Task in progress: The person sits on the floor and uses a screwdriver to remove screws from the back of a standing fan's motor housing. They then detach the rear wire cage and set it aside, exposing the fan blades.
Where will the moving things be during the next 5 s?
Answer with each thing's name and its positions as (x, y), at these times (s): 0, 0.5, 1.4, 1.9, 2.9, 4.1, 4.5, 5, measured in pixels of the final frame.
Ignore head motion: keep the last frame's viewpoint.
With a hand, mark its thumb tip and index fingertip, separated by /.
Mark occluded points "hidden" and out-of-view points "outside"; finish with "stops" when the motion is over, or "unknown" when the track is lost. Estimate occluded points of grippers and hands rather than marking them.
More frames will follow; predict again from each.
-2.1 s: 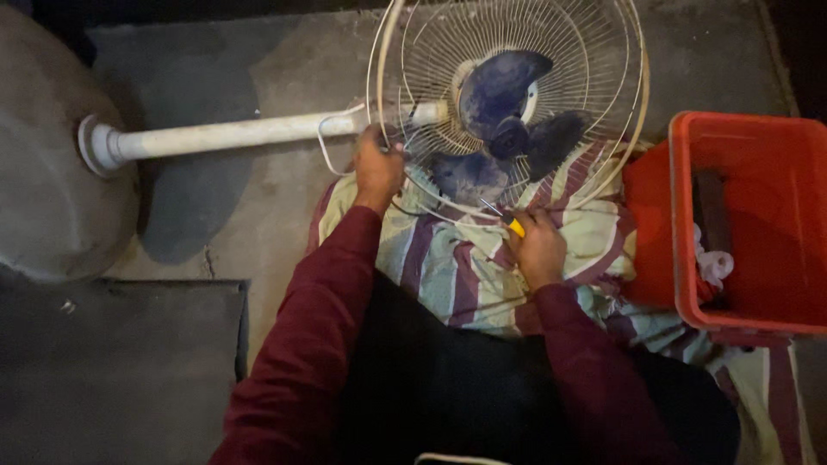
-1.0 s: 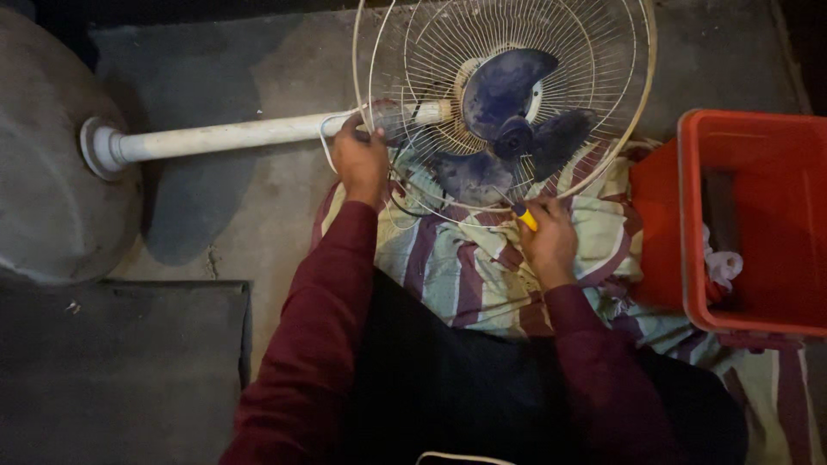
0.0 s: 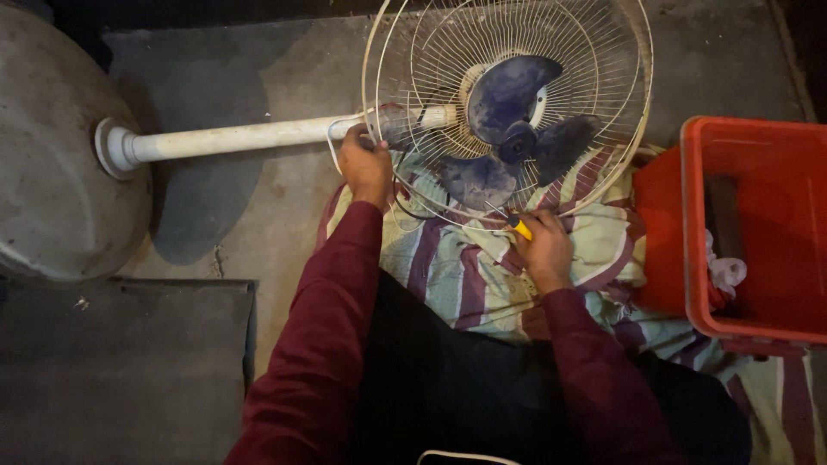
cream fan guard rim ring: (507, 88) (520, 81) (523, 80) (513, 86) (511, 89) (518, 87) (519, 88) (510, 89)
left hand: (384, 143)/(368, 128) (381, 141)/(365, 123) (378, 139)/(363, 119) (379, 137)/(364, 115) stops

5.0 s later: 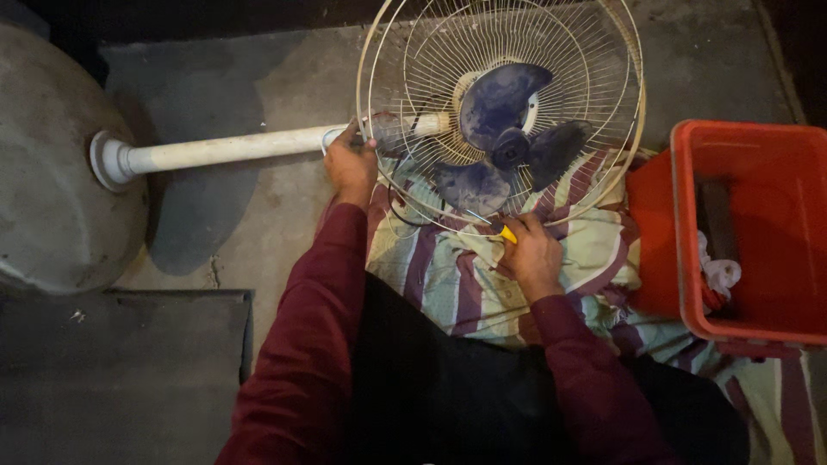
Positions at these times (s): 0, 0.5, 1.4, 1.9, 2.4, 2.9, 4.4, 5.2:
white pedestal fan with blue blades: (456, 121) (456, 124) (455, 117) (452, 120) (453, 118) (455, 116) (460, 115) (457, 103)
yellow-handled screwdriver: (504, 231) (507, 228) (505, 236) (510, 235) (511, 233) (519, 230) (552, 256) (552, 256)
left hand: (372, 144)/(356, 120) (371, 142)/(356, 121) (385, 146)/(369, 125) (388, 154)/(369, 129) (389, 153)/(376, 144) (407, 186)/(394, 185) (462, 209)/(456, 218) (465, 154)/(465, 156)
right hand: (507, 239)/(504, 220) (511, 235)/(508, 219) (491, 241)/(509, 230) (496, 240)/(515, 229) (496, 239)/(515, 231) (503, 235)/(527, 229) (573, 206)/(588, 200) (589, 175)/(584, 173)

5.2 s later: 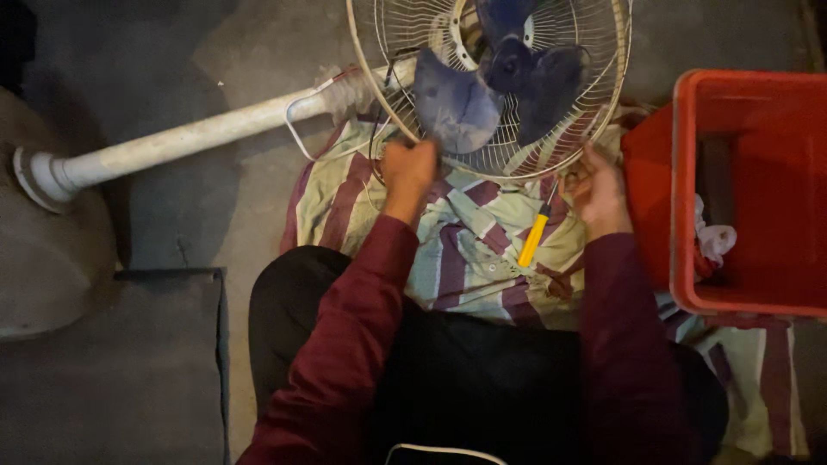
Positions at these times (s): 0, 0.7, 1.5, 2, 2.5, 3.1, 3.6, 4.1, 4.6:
white pedestal fan with blue blades: (421, 70) (417, 72) (440, 77) (438, 99) (422, 133) (412, 149) stops
cream fan guard rim ring: (486, 36) (476, 35) (488, 55) (492, 69) (484, 98) (483, 122) stops
left hand: (431, 142)/(433, 141) (433, 139)/(410, 140) (351, 109)/(333, 98) (327, 89)/(321, 87) (313, 160)/(297, 141) (313, 122)/(297, 108) (299, 87)/(293, 85) (294, 94)/(299, 91) (296, 115)/(298, 110)
right hand: (587, 145)/(582, 141) (586, 138)/(589, 127) (607, 135)/(616, 116) (625, 140)/(628, 119) (670, 154)/(667, 151) (671, 153)/(655, 157) (672, 147)/(665, 143) (658, 152)/(644, 157) (653, 166)/(648, 158)

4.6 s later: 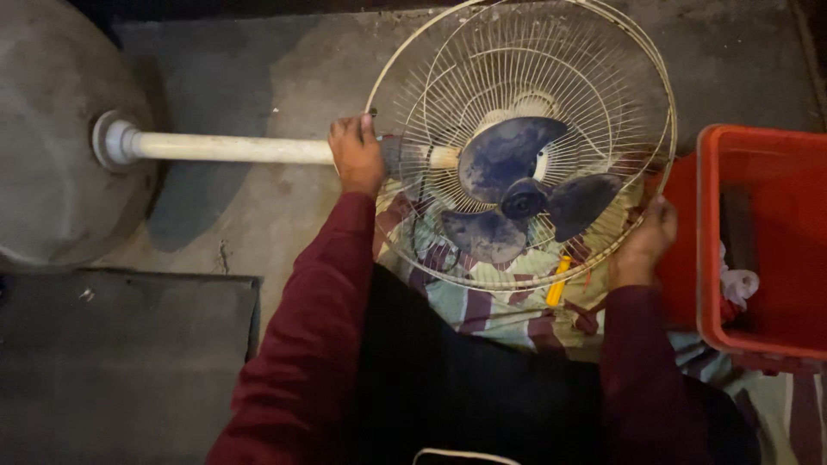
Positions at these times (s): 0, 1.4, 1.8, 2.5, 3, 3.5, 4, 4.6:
white pedestal fan with blue blades: (461, 158) (470, 146) (469, 143) (469, 138) (467, 144) (467, 149) stops
cream fan guard rim ring: (519, 139) (533, 131) (533, 128) (529, 125) (531, 131) (525, 132) (525, 129) (531, 133)
left hand: (369, 117)/(368, 115) (382, 166)/(363, 162) (394, 201)/(382, 202) (381, 211)/(377, 197) (378, 163)/(365, 161) (370, 153)/(364, 139) (370, 151)/(361, 127) (398, 83)/(386, 74)
right hand: (661, 200)/(656, 195) (649, 216)/(642, 210) (647, 213)/(632, 209) (599, 231)/(612, 223) (620, 222)/(614, 229) (632, 221)/(633, 215) (636, 218)/(639, 209) (666, 191)/(666, 169)

